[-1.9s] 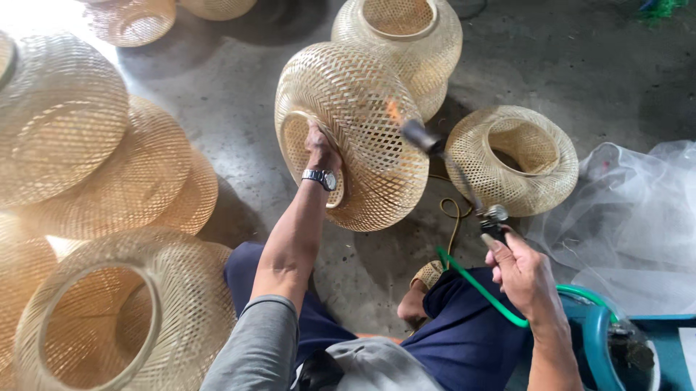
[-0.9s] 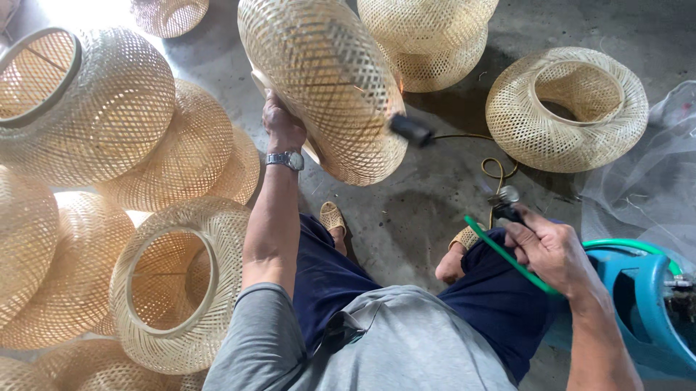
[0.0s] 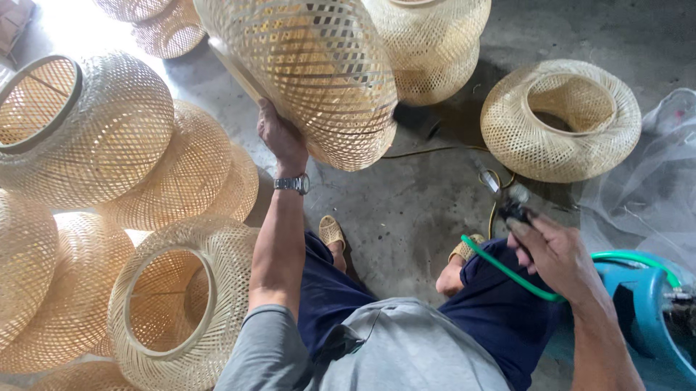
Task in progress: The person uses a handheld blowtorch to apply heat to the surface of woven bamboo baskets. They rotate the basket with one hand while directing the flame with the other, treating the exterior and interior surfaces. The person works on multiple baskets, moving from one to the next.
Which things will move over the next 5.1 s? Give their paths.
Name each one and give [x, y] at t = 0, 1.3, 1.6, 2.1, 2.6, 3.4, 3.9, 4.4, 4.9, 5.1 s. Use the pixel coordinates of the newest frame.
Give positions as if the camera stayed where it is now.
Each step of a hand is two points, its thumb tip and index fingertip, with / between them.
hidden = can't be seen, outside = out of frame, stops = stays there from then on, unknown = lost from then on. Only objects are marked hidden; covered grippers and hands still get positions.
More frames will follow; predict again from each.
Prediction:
woven bamboo basket: [299, 65] [373, 162] [383, 172] [354, 160] [327, 107] [295, 75] [287, 86] [317, 110] [326, 124] [325, 130]
handheld gas blowtorch: [484, 176] [488, 136] [467, 148] [494, 167] [472, 188] [461, 182] [466, 160] [470, 141] [462, 146] [456, 150]
left hand: [259, 103]/[275, 88] [349, 182]/[367, 187] [337, 166]/[358, 169] [324, 140]/[337, 144] [276, 107]/[290, 102] [268, 100]/[279, 88] [274, 116]/[292, 105] [299, 141]/[314, 135] [309, 153]/[324, 164] [311, 157]/[326, 164]
right hand: [516, 225]/[510, 237] [501, 182]/[502, 196] [476, 191]/[480, 205] [507, 205]/[510, 225] [500, 222]/[499, 234] [493, 220]/[489, 222] [491, 215]/[493, 199] [499, 194]/[502, 165] [511, 187]/[510, 158] [506, 186]/[502, 157]

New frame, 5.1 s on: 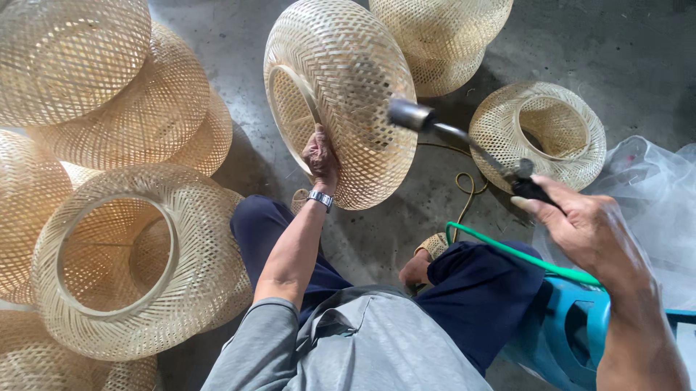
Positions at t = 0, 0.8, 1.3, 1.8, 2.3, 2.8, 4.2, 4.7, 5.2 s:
woven bamboo basket: [340, 104] [355, 124] [388, 142] [413, 161] [420, 169] [414, 158] [342, 76] [357, 79] [368, 85]
handheld gas blowtorch: [489, 157] [467, 129] [514, 100] [508, 112] [504, 101] [495, 94] [505, 130] [473, 127] [550, 125]
left hand: [318, 128]/[331, 140] [341, 145]/[347, 154] [345, 158]/[354, 173] [344, 176]/[349, 195] [356, 186]/[367, 202] [356, 114]/[388, 124] [325, 91]/[342, 100] [362, 109]/[364, 123] [349, 111]/[358, 124]
right hand: [531, 201]/[531, 174] [517, 165]/[514, 138] [500, 137]/[496, 142] [498, 144]/[489, 155] [490, 133]/[488, 142] [481, 141]/[484, 145] [535, 187]/[539, 163] [518, 174]/[527, 137] [602, 174]/[597, 156]

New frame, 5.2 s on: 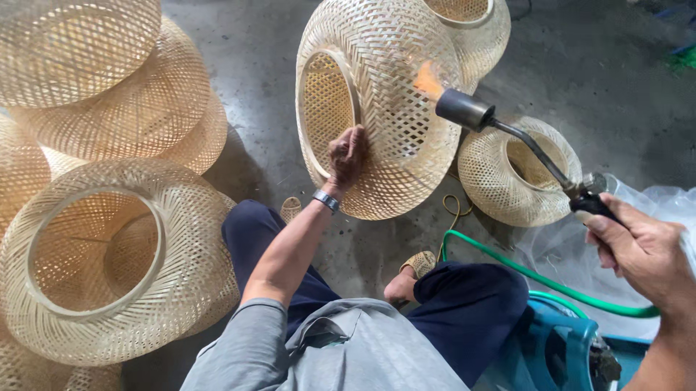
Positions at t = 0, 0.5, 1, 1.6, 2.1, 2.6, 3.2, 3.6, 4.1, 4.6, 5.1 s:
woven bamboo basket: [380, 106] [408, 136] [406, 181] [377, 193] [433, 171] [445, 193] [428, 193] [382, 129] [379, 115] [402, 145] [390, 160]
handheld gas blowtorch: [549, 165] [581, 175] [587, 196] [578, 180] [553, 145] [543, 149] [516, 158] [522, 194] [531, 177] [572, 163] [595, 172]
left hand: [359, 129]/[366, 142] [364, 125]/[362, 144] [378, 170]/[379, 177] [366, 196]/[369, 199] [376, 202]/[383, 202] [361, 197]/[383, 198] [382, 140]/[399, 147] [356, 114]/[361, 132] [341, 115]/[344, 126] [350, 139]/[350, 151] [323, 138]/[336, 148]
right hand: [595, 216]/[590, 198] [609, 232]/[601, 224] [604, 244]/[596, 246] [594, 232]/[592, 252] [537, 178]/[530, 184] [526, 182]/[514, 191] [500, 199]/[494, 209] [544, 240]/[540, 239] [553, 235]/[552, 214] [612, 212]/[608, 195] [635, 221]/[619, 220]

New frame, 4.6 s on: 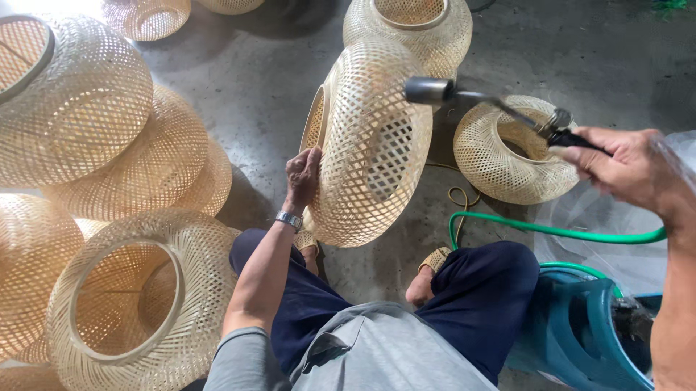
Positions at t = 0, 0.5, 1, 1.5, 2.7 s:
woven bamboo basket: [367, 141] [357, 158] [353, 172] [359, 180] [345, 102]
handheld gas blowtorch: [520, 116] [550, 119] [576, 115] [597, 122] [662, 113]
left hand: [316, 148]/[321, 159] [289, 152]/[304, 159] [277, 153]/[288, 162] [302, 149]/[310, 158] [277, 140]/[290, 148]
right hand: [568, 154]/[564, 138] [600, 157]/[587, 160] [633, 151]/[623, 147] [658, 150]/[643, 152] outside

